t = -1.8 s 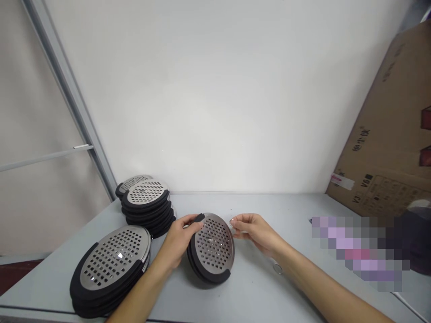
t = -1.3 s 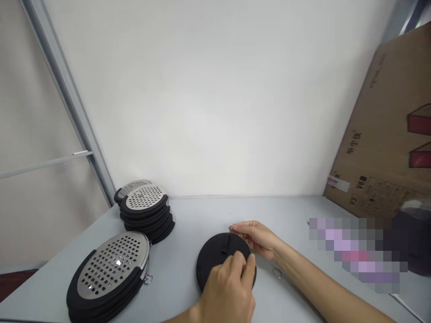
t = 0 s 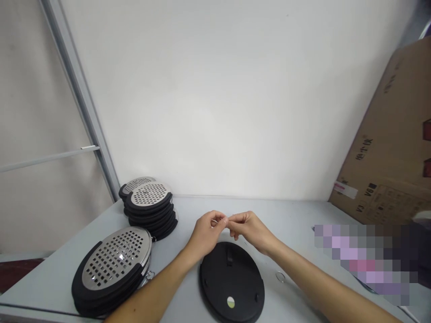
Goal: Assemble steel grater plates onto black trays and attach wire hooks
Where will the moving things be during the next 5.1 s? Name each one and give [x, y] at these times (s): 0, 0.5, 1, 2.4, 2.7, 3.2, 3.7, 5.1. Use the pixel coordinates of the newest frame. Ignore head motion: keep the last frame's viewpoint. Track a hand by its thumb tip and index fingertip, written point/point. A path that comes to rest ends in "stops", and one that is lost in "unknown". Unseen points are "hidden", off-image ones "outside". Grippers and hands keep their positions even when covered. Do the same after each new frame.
small wire hook with ring: [228, 223] [235, 246] [238, 238] [225, 236] [226, 236] [224, 234] [230, 231] [228, 235]
left hand: [227, 218]/[228, 221] [238, 251]/[237, 243] [221, 226]/[220, 223] [227, 235]/[224, 243] [227, 233]/[226, 240] [226, 233]/[224, 241] [221, 236]/[222, 236] [228, 234]/[228, 235]
right hand: [225, 224]/[225, 234] [232, 242]/[238, 253] [237, 234]/[234, 230] [234, 242]/[225, 242] [237, 242]/[229, 243] [238, 243]/[228, 242] [238, 237]/[231, 237] [234, 237]/[232, 249]

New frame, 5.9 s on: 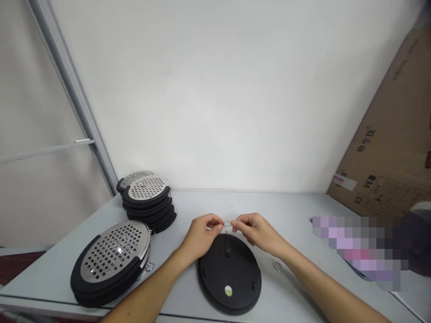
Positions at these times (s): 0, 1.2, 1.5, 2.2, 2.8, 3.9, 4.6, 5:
small wire hook with ring: [228, 225] [232, 231] [235, 232] [228, 243] [224, 238] stops
left hand: [222, 224]/[226, 226] [226, 228]/[232, 226] [224, 226]/[231, 226] [223, 246]/[226, 243] [220, 243]/[224, 238] [221, 237]/[225, 238] stops
right hand: [232, 222]/[234, 234] [233, 216]/[225, 229] [232, 225]/[230, 234] [236, 243]/[232, 248] [233, 240]/[226, 245] [234, 240]/[227, 241] [237, 239]/[229, 243] [237, 240]/[230, 245]

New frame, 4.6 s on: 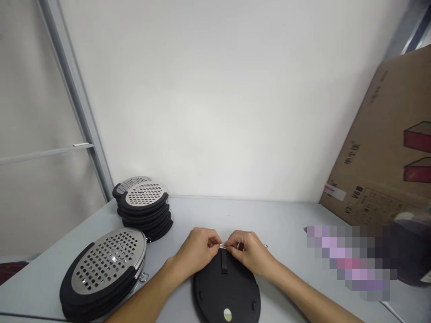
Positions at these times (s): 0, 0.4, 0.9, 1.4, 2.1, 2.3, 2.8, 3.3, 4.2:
left hand: [217, 245]/[224, 248] [216, 246]/[223, 250] [215, 248]/[223, 251] [215, 248]/[225, 250] [222, 248]/[227, 256] [223, 247]/[227, 256] [221, 248]/[229, 252] [221, 239]/[227, 241] [226, 242]/[228, 250]
right hand: [234, 248]/[226, 252] [234, 248]/[227, 254] [234, 248]/[229, 258] [236, 254]/[231, 260] [236, 254]/[232, 260] [237, 253]/[232, 261] [237, 252]/[233, 258] [237, 248]/[227, 244] [266, 244]/[258, 239]

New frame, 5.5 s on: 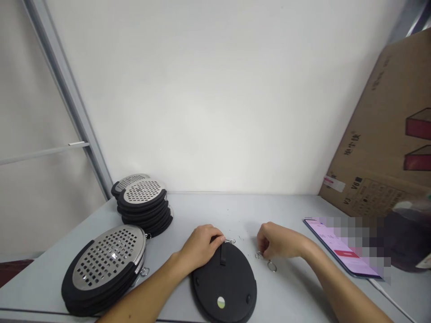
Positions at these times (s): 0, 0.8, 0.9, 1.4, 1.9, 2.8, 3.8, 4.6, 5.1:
black round tray: [224, 283] [223, 282] [223, 282] [223, 281] [223, 282] [224, 278] [242, 246] [231, 271] [232, 273]
perforated steel grater plate: hidden hidden hidden hidden hidden hidden [233, 244] [229, 262] [230, 265]
small wire hook with ring: [229, 240] [229, 241] [229, 240] [229, 241] [230, 240] [224, 235] [227, 213] [223, 224] [224, 226]
long wire clip: [262, 256] [262, 263] [263, 264] [259, 267] hidden hidden [284, 243] stops
left hand: [224, 236]/[226, 242] [224, 236]/[226, 243] [224, 236]/[226, 243] [225, 235]/[226, 243] [225, 236]/[227, 243] [221, 229]/[222, 239] [218, 224]/[224, 212] [225, 246]/[229, 237] [225, 247]/[230, 239]
right hand: [270, 255]/[264, 257] [273, 265]/[262, 268] [273, 266]/[259, 261] [261, 268]/[248, 253] [273, 244]/[264, 239] [231, 234]/[226, 234] [231, 215]/[228, 214] [226, 224]/[224, 220] [225, 221]/[224, 219]

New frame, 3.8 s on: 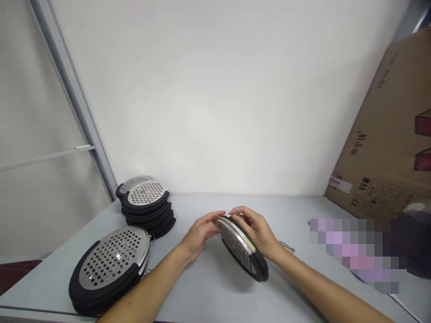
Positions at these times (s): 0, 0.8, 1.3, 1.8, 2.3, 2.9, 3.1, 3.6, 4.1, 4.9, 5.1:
black round tray: [245, 249] [235, 274] [236, 276] [236, 276] [233, 274] [233, 274] [233, 274] [233, 274] [233, 274] [232, 239] [233, 231]
perforated steel grater plate: [236, 246] [233, 265] [233, 268] [234, 268] [231, 266] [231, 266] [231, 266] [231, 266] [231, 266] [232, 232] [234, 224]
small wire hook with ring: [230, 214] [226, 226] [227, 227] [226, 227] [222, 229] [225, 229] [225, 229] [225, 229] [225, 229] hidden hidden
left hand: [221, 226]/[227, 214] [228, 248]/[232, 239] [228, 250]/[233, 241] [229, 250]/[233, 243] [219, 231]/[220, 237] [205, 223]/[211, 229] [200, 221]/[202, 228] [212, 215]/[212, 224] [213, 219]/[217, 221] [215, 212]/[218, 216] [228, 230]/[226, 219]
right hand: [234, 217]/[231, 216] [229, 226]/[227, 222] [228, 223]/[227, 220] [227, 223]/[226, 219] [224, 227]/[223, 224] [234, 217]/[242, 227] [237, 217]/[252, 228] [234, 221]/[238, 229] [233, 224]/[239, 234] [235, 214]/[243, 218] [239, 209]/[247, 213]

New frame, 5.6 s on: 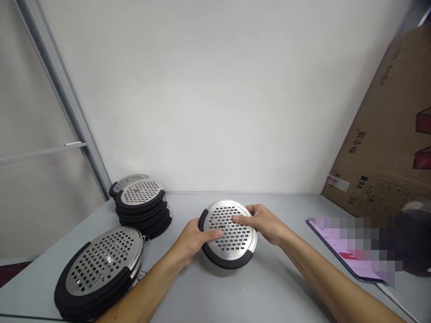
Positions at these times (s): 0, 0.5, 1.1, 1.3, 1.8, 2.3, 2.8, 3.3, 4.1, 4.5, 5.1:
black round tray: [227, 238] [208, 217] [216, 231] [220, 236] [214, 250] [220, 246] [199, 255] [210, 269] stops
perforated steel grater plate: [230, 230] [262, 228] [234, 278] stops
small wire hook with ring: hidden hidden hidden hidden [240, 224] [238, 212] [223, 235] [230, 234] [226, 233] [223, 231] [220, 231]
left hand: [223, 231]/[222, 220] [198, 206]/[199, 206] [210, 227]/[215, 222] [210, 231]/[217, 222] [202, 230]/[209, 224] [208, 211]/[218, 218] [213, 228]/[228, 219] [233, 245]/[230, 233] [227, 240]/[222, 229] [226, 239]/[221, 230] [223, 239]/[218, 223]
right hand: [234, 220]/[237, 220] [260, 211]/[255, 215] [236, 253]/[237, 239] [236, 229]/[235, 233] [239, 233]/[232, 227] [238, 214]/[234, 207] [236, 238]/[223, 229] [234, 234]/[228, 236] [236, 238]/[229, 243] [233, 236]/[229, 243] [226, 233]/[225, 242]

